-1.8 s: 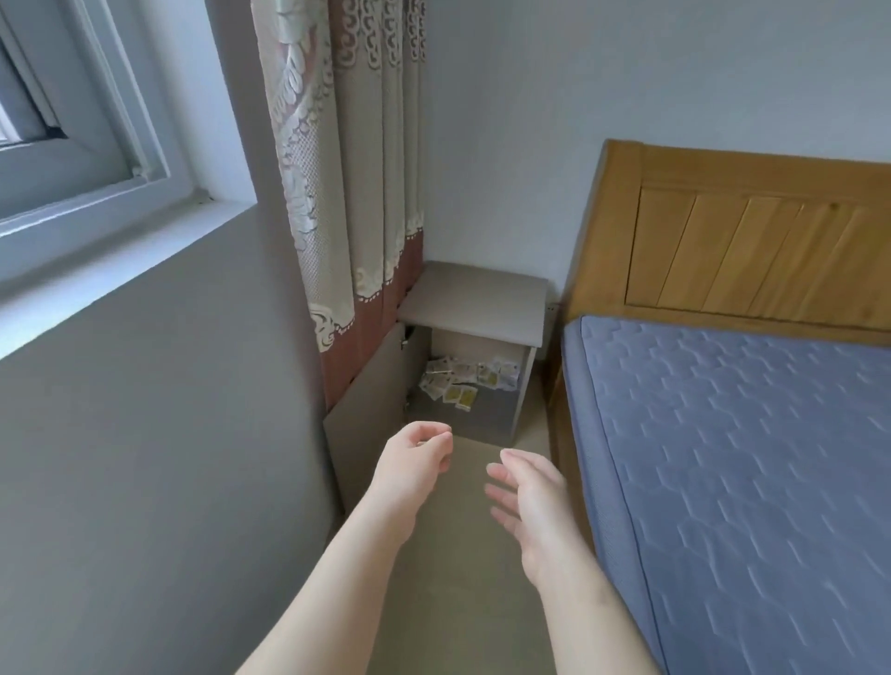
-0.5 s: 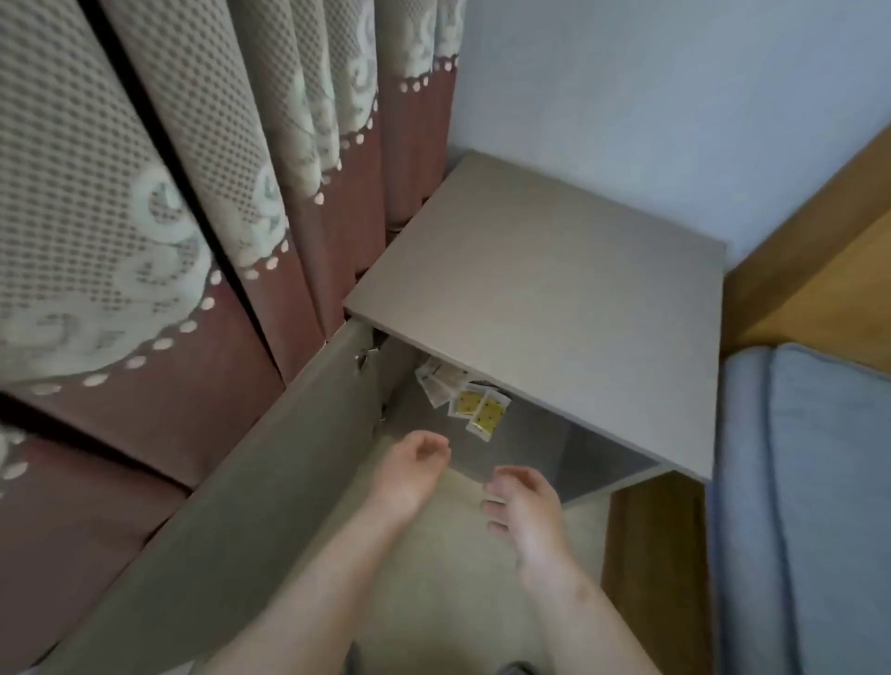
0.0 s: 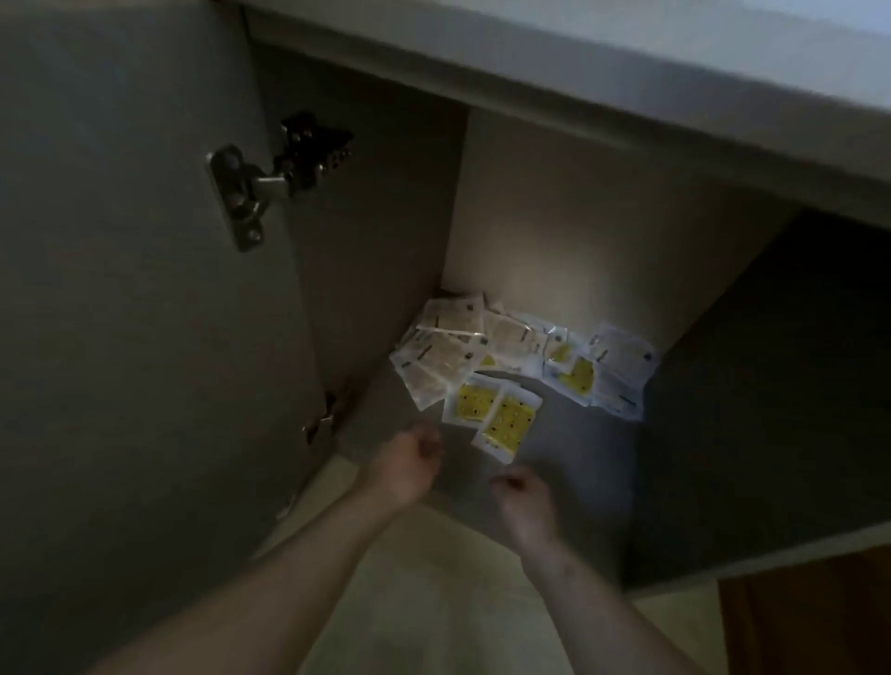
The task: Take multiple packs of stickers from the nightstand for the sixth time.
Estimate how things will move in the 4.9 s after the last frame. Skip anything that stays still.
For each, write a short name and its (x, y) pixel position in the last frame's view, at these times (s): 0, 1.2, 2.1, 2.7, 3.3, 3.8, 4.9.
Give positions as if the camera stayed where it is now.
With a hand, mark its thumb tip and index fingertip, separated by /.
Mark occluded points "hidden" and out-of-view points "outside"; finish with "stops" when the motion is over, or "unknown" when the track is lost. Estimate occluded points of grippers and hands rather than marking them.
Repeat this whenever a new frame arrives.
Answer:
pair of yellow-and-white sticker packs: (434, 363) (436, 395) (456, 458) (453, 474) (426, 458) (363, 501) hidden
pair of yellow-and-white sticker packs: (494, 415) (511, 468) (544, 516) (536, 531) (510, 508) (457, 529) hidden
left hand: (438, 444)/(443, 435) (451, 443)/(448, 385) (439, 507)/(467, 450) (412, 516)/(447, 477) (433, 485)/(431, 459) (377, 521)/(368, 485) unknown
right hand: (491, 486)/(485, 478) (438, 504)/(447, 455) (511, 568)/(493, 511) (536, 596)/(504, 527) (497, 504)/(500, 497) (447, 519)/(455, 495) unknown

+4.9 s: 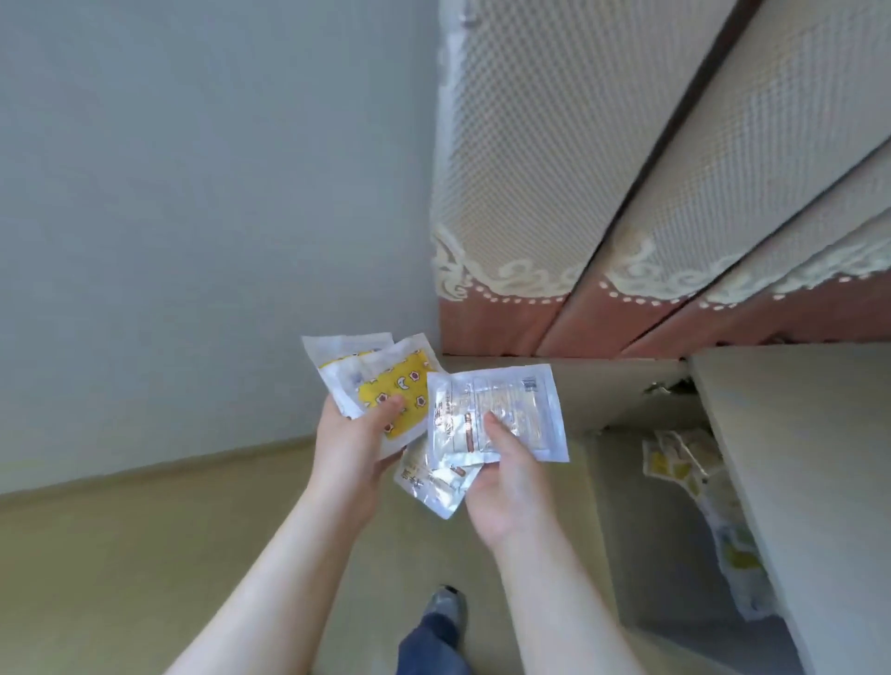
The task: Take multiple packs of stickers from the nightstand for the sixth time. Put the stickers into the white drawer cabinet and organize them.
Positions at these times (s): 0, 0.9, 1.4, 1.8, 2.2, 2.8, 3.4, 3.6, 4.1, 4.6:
pair of yellow-and-white sticker packs: (484, 429) outside hidden hidden hidden hidden hidden hidden hidden hidden
right hand: (472, 413)/(465, 401) outside unknown

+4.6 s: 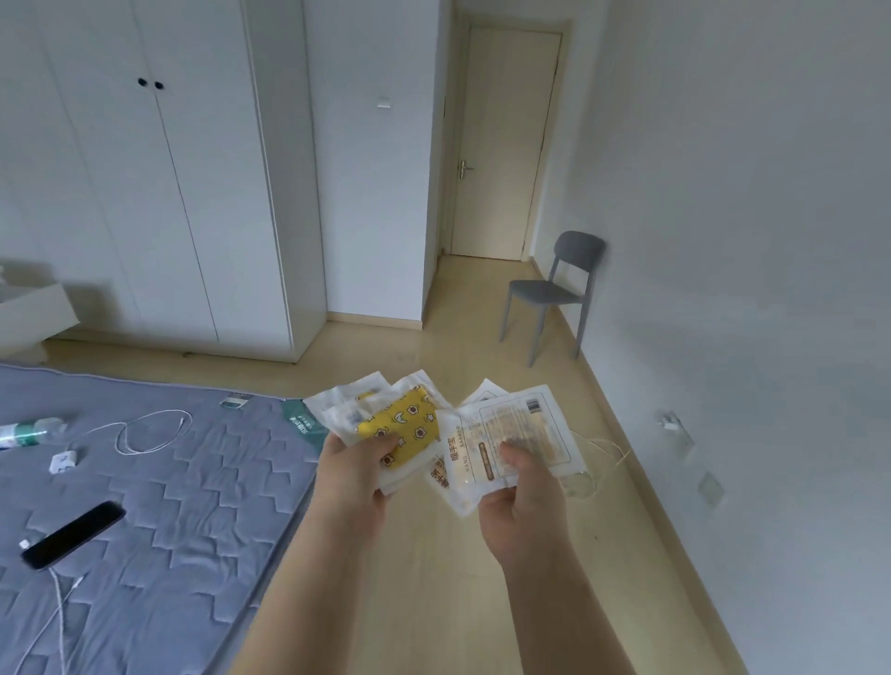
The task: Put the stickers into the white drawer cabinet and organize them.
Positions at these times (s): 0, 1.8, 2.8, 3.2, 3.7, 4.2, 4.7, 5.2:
pair of yellow-and-white sticker packs: (387, 423) (353, 202) (180, 168) (116, 166) (30, 164) outside outside outside
pair of yellow-and-white sticker packs: (504, 444) (385, 214) (198, 194) (135, 193) (52, 193) outside outside outside
left hand: (400, 435)/(385, 400) (353, 214)/(345, 210) (167, 198)/(156, 194) (103, 195)/(90, 193) (17, 195)/(3, 194) outside outside outside
right hand: (501, 447)/(498, 432) (382, 208)/(380, 210) (195, 195)/(190, 188) (132, 191)/(126, 188) (49, 192)/(41, 190) outside outside outside

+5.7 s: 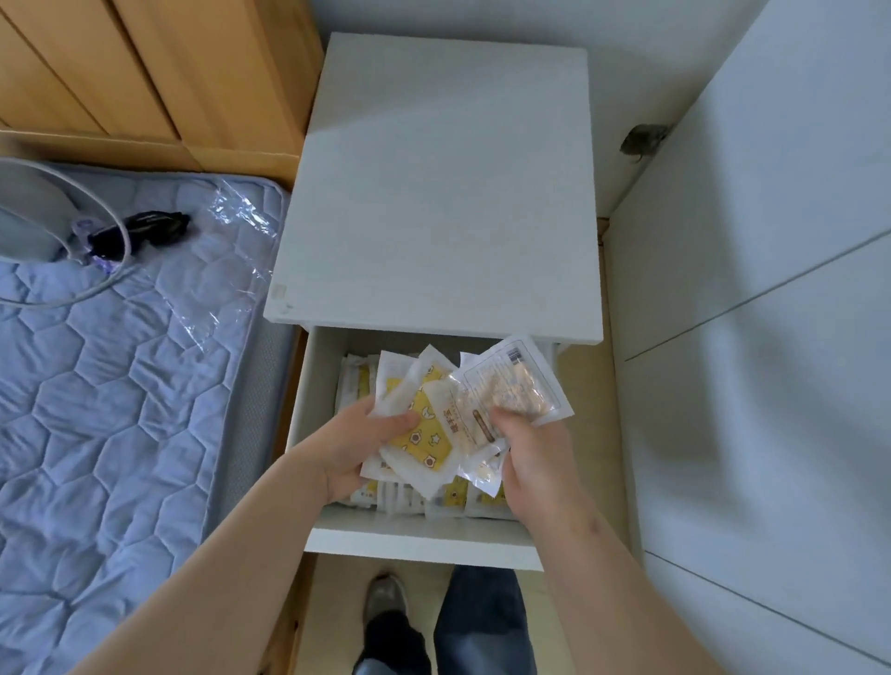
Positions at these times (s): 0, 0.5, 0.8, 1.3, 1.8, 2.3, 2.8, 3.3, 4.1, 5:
pair of yellow-and-white sticker packs: (416, 422) (405, 422) (432, 388) (435, 406) (433, 407) (436, 433) (437, 471) (437, 471) (437, 471) hidden
pair of yellow-and-white sticker packs: (501, 401) (495, 403) (493, 371) (472, 352) (461, 361) (453, 374) (441, 387) (459, 405) (450, 393) (473, 408)
left hand: (423, 422)/(427, 407) (409, 427)/(406, 406) (432, 383)/(426, 364) (426, 371)/(421, 365) (416, 369)/(411, 365) (415, 394)/(404, 389) (427, 372)/(424, 346) (461, 384)/(450, 347) (440, 362)/(438, 348) (461, 415)/(462, 361)
right hand: (484, 410)/(486, 393) (486, 404)/(494, 381) (493, 376)/(494, 342) (484, 346)/(477, 316) (477, 348)/(465, 324) (470, 358)/(461, 351) (464, 383)/(446, 389) (458, 384)/(480, 338) (483, 348)/(476, 348) (484, 413)/(479, 364)

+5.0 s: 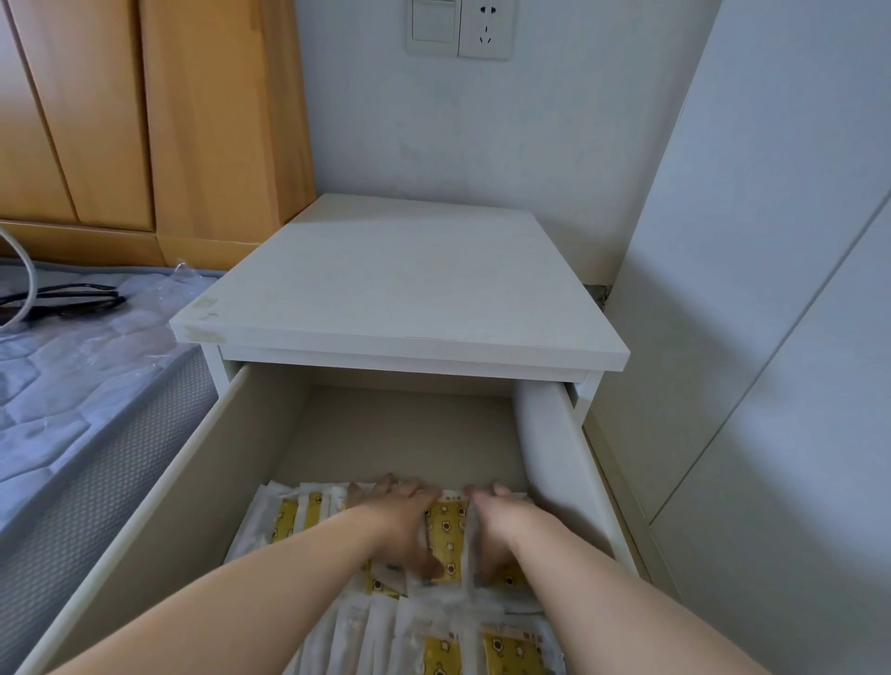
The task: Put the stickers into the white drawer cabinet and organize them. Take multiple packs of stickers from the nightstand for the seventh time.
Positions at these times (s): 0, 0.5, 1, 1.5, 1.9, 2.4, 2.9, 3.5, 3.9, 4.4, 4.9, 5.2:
pair of yellow-and-white sticker packs: (462, 540) (458, 543) (452, 543) (447, 557) (437, 557) (428, 566) (432, 547) (415, 461) (415, 461) hidden hidden hidden
left hand: (442, 561)/(440, 478) (422, 565)/(431, 478) (419, 567)/(424, 476) (405, 590)/(411, 489) (404, 594)/(411, 495) (416, 526)/(411, 480) (401, 548)/(399, 486) (228, 224)/(249, 183) unknown
right hand: (478, 558)/(464, 484) (476, 478)/(466, 477) (459, 556)/(480, 489) (450, 521)/(488, 498) (429, 519)/(469, 504) (416, 531)/(457, 512) (418, 543)/(450, 520) (314, 210)/(378, 248) unknown

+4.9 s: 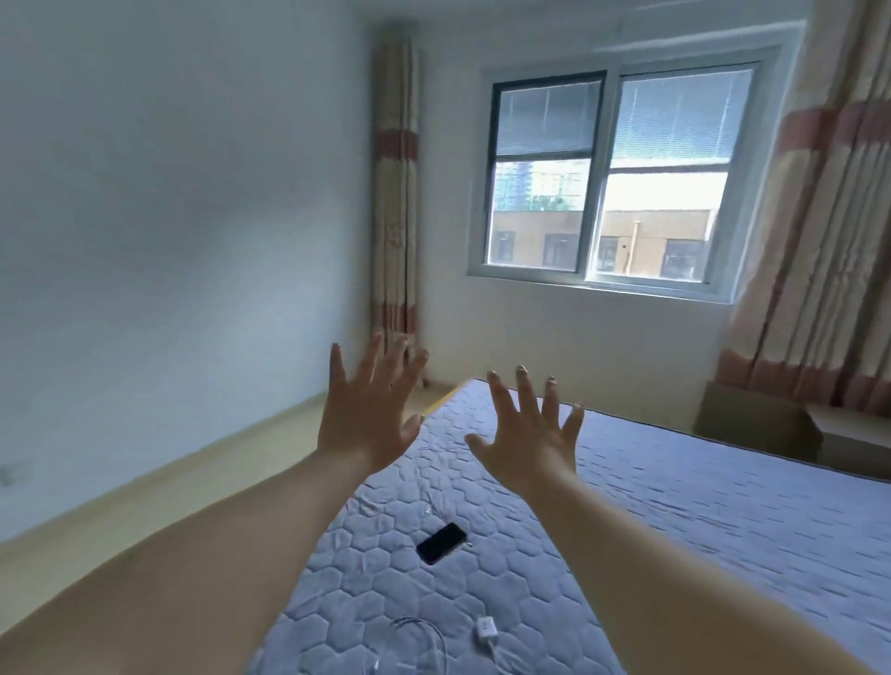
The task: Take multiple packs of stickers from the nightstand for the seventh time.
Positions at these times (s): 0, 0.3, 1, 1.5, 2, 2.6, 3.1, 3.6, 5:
left hand: (408, 441)/(410, 363) (293, 379)/(285, 325) (157, 331)/(136, 298) (102, 307)/(93, 282) (141, 284)/(136, 263) (234, 261)/(237, 245) (311, 271)/(315, 258) (369, 271)/(373, 260) (488, 287)/(495, 279)
right hand: (469, 424)/(494, 362) (333, 390)/(348, 339) (196, 340)/(203, 307) (139, 312)/(153, 290) (157, 286)/(169, 268) (250, 265)/(259, 251) (326, 275)/(336, 265) (380, 272)/(388, 263) (492, 289)/(501, 284)

